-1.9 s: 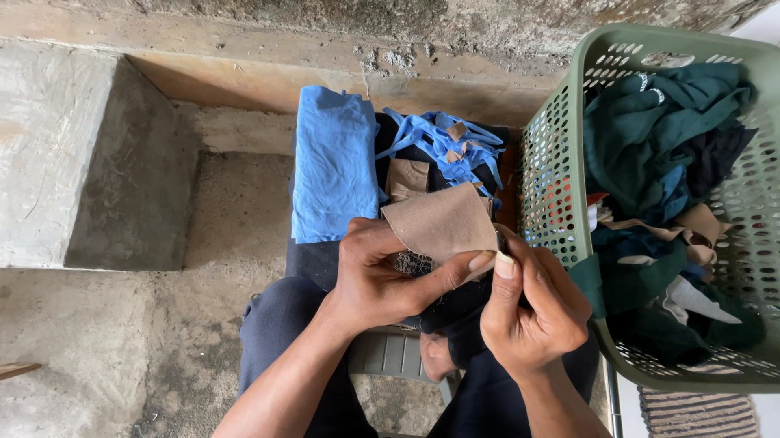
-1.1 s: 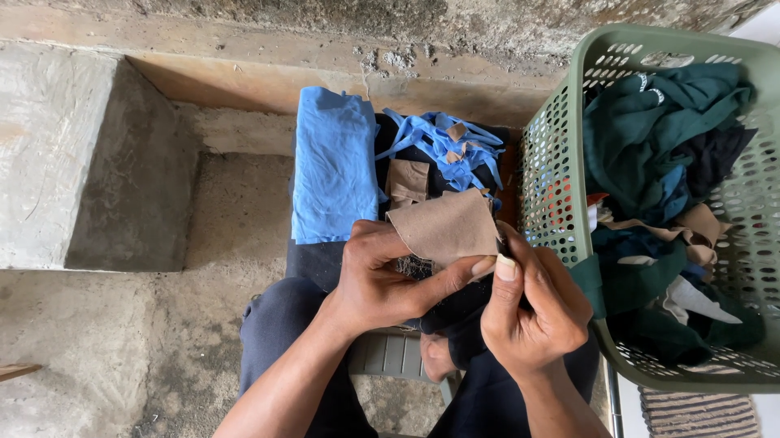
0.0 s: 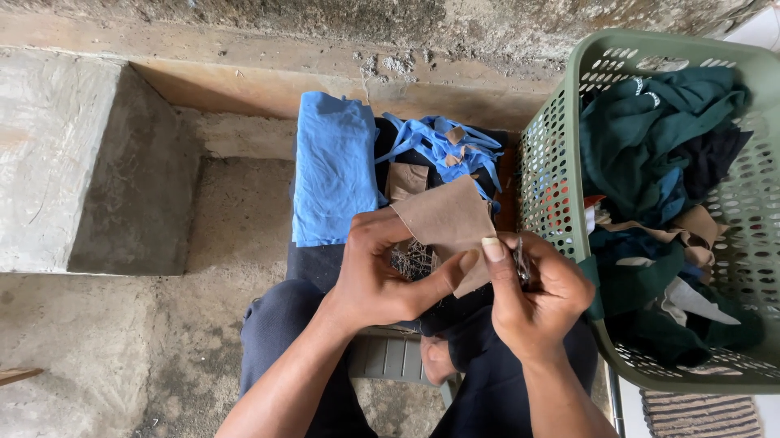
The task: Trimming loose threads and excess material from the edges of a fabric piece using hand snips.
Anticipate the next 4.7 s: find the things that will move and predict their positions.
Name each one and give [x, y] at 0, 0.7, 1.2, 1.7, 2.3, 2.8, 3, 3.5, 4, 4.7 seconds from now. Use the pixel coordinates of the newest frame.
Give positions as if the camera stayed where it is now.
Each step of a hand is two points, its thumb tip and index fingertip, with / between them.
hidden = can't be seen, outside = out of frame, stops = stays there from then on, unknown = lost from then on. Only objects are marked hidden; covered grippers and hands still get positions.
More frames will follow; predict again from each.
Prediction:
tan fabric strip: [451, 226] [411, 219] [417, 216] [438, 236] [440, 238] [440, 238] [440, 238] [443, 237] [448, 239] [453, 244]
metal thread snips: [522, 263] [523, 268] [516, 240] [494, 258] [497, 258] [497, 258] [498, 258] [514, 253] stops
left hand: [467, 249]/[433, 265] [419, 204]/[384, 233] [448, 235]/[401, 256] [463, 261]/[452, 256] [468, 264]/[462, 243] [470, 264]/[456, 253] [472, 265]/[458, 257] [473, 265]/[467, 230] [475, 267]/[454, 273] [484, 275]/[471, 270]
right hand: [491, 244]/[494, 256] [486, 267]/[493, 275] [536, 243]/[502, 218] [498, 267]/[490, 241] [502, 269]/[494, 247] [502, 272]/[498, 245] [504, 270]/[499, 248] [517, 266]/[503, 235] [509, 265]/[493, 239] [515, 271]/[502, 241]

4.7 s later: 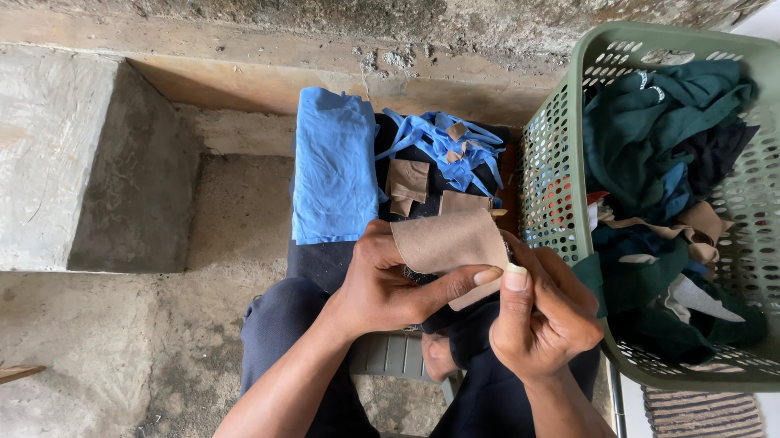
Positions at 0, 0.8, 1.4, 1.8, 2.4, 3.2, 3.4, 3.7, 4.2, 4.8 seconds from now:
tan fabric strip: [455, 245] [450, 241] [452, 243] [454, 243] [455, 242] [457, 244] [456, 244] [456, 245] [456, 245] [446, 226]
metal thread snips: [511, 255] [508, 256] [508, 255] [509, 253] [512, 252] [512, 251] [509, 254] [508, 252] [510, 250] [529, 269]
left hand: [486, 276]/[473, 270] [478, 274]/[462, 274] [482, 272]/[454, 282] [480, 273]/[463, 273] [477, 273]/[475, 266] [482, 276]/[477, 260] [483, 278]/[471, 269] [481, 278]/[472, 272] [481, 275]/[477, 265] [462, 253]/[432, 264]
right hand: [517, 271]/[504, 240] [512, 270]/[500, 240] [513, 268]/[502, 249] [513, 265]/[502, 255] [516, 266]/[509, 237] [517, 264]/[509, 239] [514, 267]/[505, 242] [514, 264]/[505, 241] [517, 263]/[510, 240] [493, 252]/[496, 261]

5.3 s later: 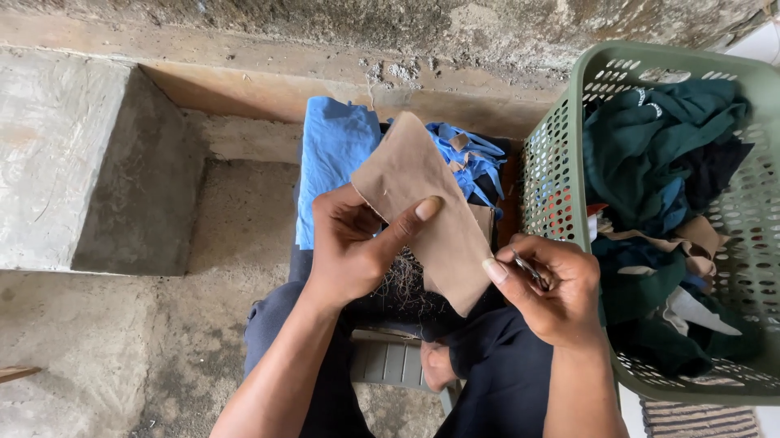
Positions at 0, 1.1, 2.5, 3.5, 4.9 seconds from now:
tan fabric strip: [425, 213] [397, 201] [425, 298] [425, 280] [445, 202]
metal thread snips: [530, 271] [506, 275] [495, 269] [498, 260] [518, 248]
left hand: [431, 206]/[382, 236] [359, 159]/[367, 189] [444, 320]/[418, 320] [431, 269]/[439, 252] [451, 251]/[449, 215]
right hand: [490, 265]/[503, 273] [481, 288]/[486, 295] [451, 302]/[455, 280] [459, 289]/[461, 268] [463, 254]/[480, 228]

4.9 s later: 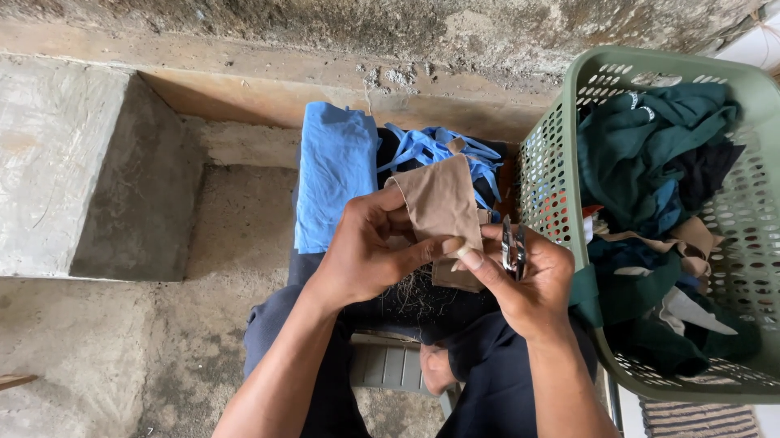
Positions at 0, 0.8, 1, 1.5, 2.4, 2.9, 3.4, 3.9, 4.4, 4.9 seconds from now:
tan fabric strip: [441, 204] [432, 196] [430, 193] [435, 194] [431, 189] stops
metal thread snips: [513, 249] [519, 247] [527, 244] [525, 246] [525, 247] [537, 245] [528, 245] [539, 245] stops
left hand: [448, 252]/[445, 217] [440, 243]/[428, 223] [433, 238]/[423, 220] [450, 252]/[437, 223] [462, 254]/[445, 224] [461, 249]/[444, 223] [459, 252]/[442, 226] [460, 246]/[442, 220] [460, 252]/[441, 228] [459, 249]/[441, 226]
right hand: [459, 255]/[475, 230] [475, 247]/[475, 255] [485, 241]/[483, 251] [483, 236]/[480, 254] [484, 238]/[482, 248] [497, 233]/[493, 244] [491, 243]/[483, 241] [500, 237]/[493, 235] [489, 243]/[482, 241] [494, 242]/[486, 243]

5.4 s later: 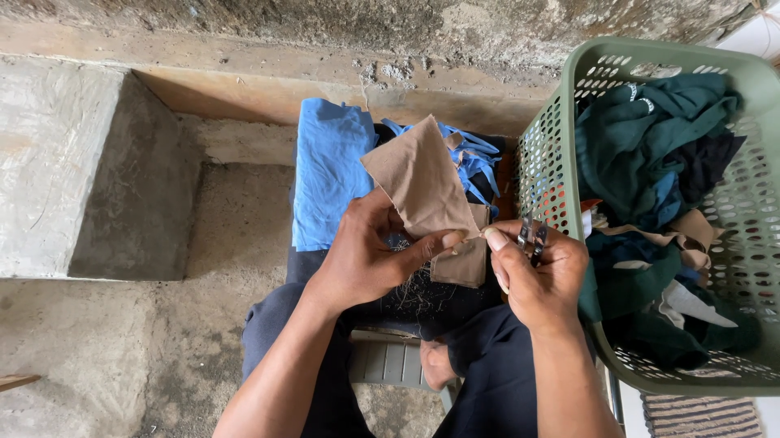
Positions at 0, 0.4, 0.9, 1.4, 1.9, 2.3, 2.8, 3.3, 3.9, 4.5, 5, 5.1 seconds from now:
tan fabric strip: [422, 183] [411, 174] [420, 183] [424, 184] [394, 175] [402, 184] [408, 188] [403, 186] [406, 188] [402, 187] [428, 201] [429, 203]
metal thread snips: [531, 240] [542, 229] [526, 241] [529, 241] [484, 244] [490, 240] [492, 235] [490, 233] [493, 235] [493, 237] [530, 245] [533, 245]
left hand: [447, 240]/[430, 218] [445, 233]/[432, 210] [457, 240]/[441, 217] [456, 241]/[440, 223] [448, 222]/[434, 206] [464, 231]/[442, 218] [462, 234]/[435, 222] [475, 231]/[428, 236] [466, 234]/[436, 230] [467, 231]/[441, 225] [467, 242]/[448, 226] [468, 246]/[450, 224]
right hand: [489, 236]/[484, 235] [507, 228]/[496, 225] [486, 239]/[479, 233] [490, 239]/[483, 236] [496, 240]/[461, 268] [500, 234]/[476, 280] [502, 231]/[486, 285] [499, 232]/[482, 286] [501, 233]/[494, 290] [503, 232]/[491, 288] [479, 237]/[497, 227] [480, 230]/[490, 224]

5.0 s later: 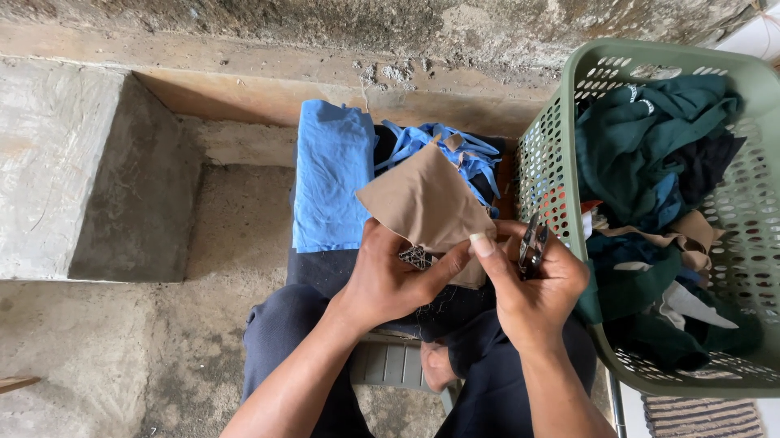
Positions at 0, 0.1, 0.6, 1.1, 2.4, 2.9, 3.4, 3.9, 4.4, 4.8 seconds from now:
tan fabric strip: [429, 202] [431, 204] [418, 194] [423, 197] [407, 204] stops
metal thread snips: [531, 247] [535, 247] [553, 238] [533, 249] [524, 261] [496, 244] stops
left hand: [468, 243]/[450, 228] [470, 248]/[451, 225] [467, 247]/[447, 229] [468, 251]/[457, 224] [457, 231]/[431, 204] [460, 236]/[417, 173] [460, 241]/[401, 140] stops
right hand: [480, 238]/[498, 228] [482, 231]/[492, 225] [512, 226]/[508, 229] [485, 235]/[488, 234] [506, 244]/[498, 215] [495, 247]/[486, 231] stops

